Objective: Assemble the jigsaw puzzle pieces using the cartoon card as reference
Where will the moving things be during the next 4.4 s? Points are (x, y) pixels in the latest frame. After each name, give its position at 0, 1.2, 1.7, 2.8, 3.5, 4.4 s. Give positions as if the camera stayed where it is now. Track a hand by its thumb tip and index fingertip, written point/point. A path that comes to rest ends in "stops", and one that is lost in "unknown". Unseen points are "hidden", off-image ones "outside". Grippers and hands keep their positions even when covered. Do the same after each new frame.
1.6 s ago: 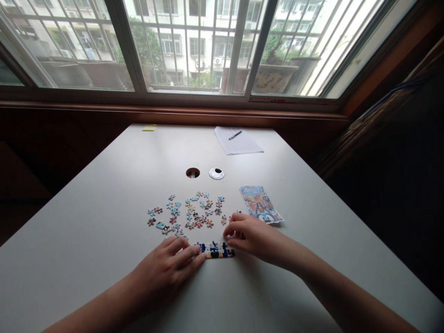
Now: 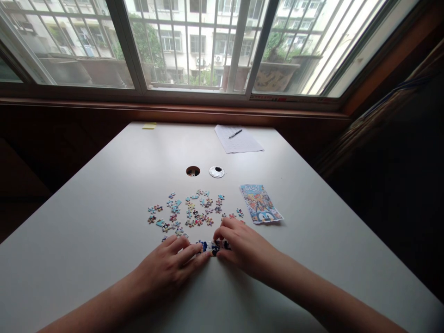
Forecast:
assembled puzzle edge strip: (213, 253) (215, 252) hidden hidden (218, 257) (218, 263)
left hand: (192, 263)/(210, 253) (196, 267)/(213, 253) (195, 267)/(213, 252) (194, 267)/(214, 254) (194, 270)/(213, 257) (182, 258)/(204, 253)
right hand: (223, 252)/(216, 244) (220, 243)/(213, 241) (213, 246)/(212, 243) (214, 245)/(210, 238) (216, 240)/(215, 236) (250, 207)/(248, 210)

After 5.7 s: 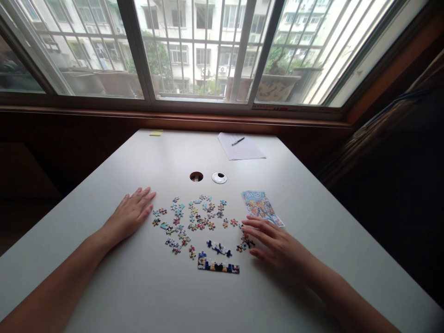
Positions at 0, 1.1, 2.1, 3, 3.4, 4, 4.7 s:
small multicolored puzzle section: (248, 241) (249, 242) (253, 246) (255, 247) (256, 249) (261, 252) (258, 253)
right hand: (254, 250)/(241, 232) (253, 245)/(244, 241) (256, 246)/(248, 244) (256, 246)/(248, 245) (256, 246)/(248, 244) (270, 235)/(263, 233) (259, 247)/(253, 247)

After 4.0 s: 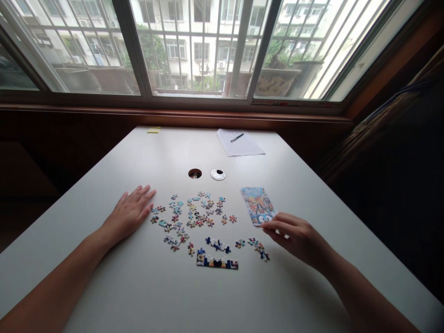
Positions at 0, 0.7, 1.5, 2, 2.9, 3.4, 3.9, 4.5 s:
right hand: (269, 231)/(262, 229) (258, 243)/(252, 243) (256, 245)/(251, 245) stops

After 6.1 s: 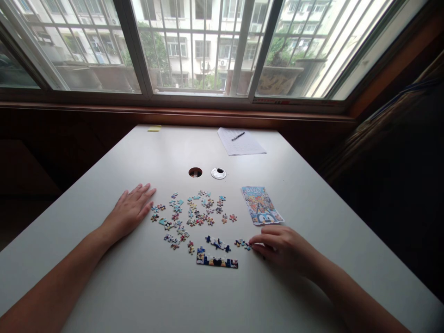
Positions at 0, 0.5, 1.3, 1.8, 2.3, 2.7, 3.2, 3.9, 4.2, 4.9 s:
left hand: (151, 203)/(156, 190) (147, 200)/(155, 190) (186, 224)/(193, 221) (189, 219)/(192, 221) (187, 218)/(190, 218) (183, 218)/(188, 218) (185, 218)/(188, 220) (186, 218)/(189, 219) (186, 219)/(188, 221) (189, 215)/(189, 215)

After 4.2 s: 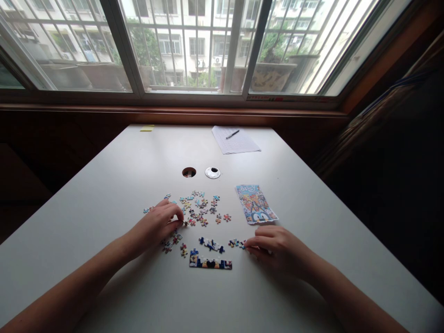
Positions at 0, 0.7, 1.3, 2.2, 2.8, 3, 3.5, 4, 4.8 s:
left hand: (179, 221)/(180, 223) (181, 217)/(181, 217) (181, 222)/(181, 223) (160, 195)/(163, 193) (142, 192)/(144, 180) (143, 193)/(147, 183) (142, 196)/(147, 185) (144, 197)/(148, 185) (150, 204)/(155, 202)
right hand: (252, 248)/(246, 249) (252, 247)/(246, 248) (252, 246)/(245, 247) (254, 240)/(248, 240) (239, 229)/(235, 228) (218, 225)/(213, 223) (201, 234)/(191, 223) (205, 232)/(197, 224) (206, 232)/(201, 227)

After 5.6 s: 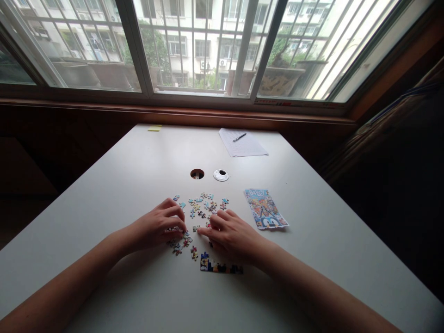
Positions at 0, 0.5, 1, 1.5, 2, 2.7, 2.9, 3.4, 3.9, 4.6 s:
left hand: (181, 233)/(186, 233) (189, 223)/(188, 221) (194, 221)/(196, 221) (195, 230)/(198, 223) (194, 227)/(197, 224) (195, 225)/(198, 218) (195, 224)/(199, 220) stops

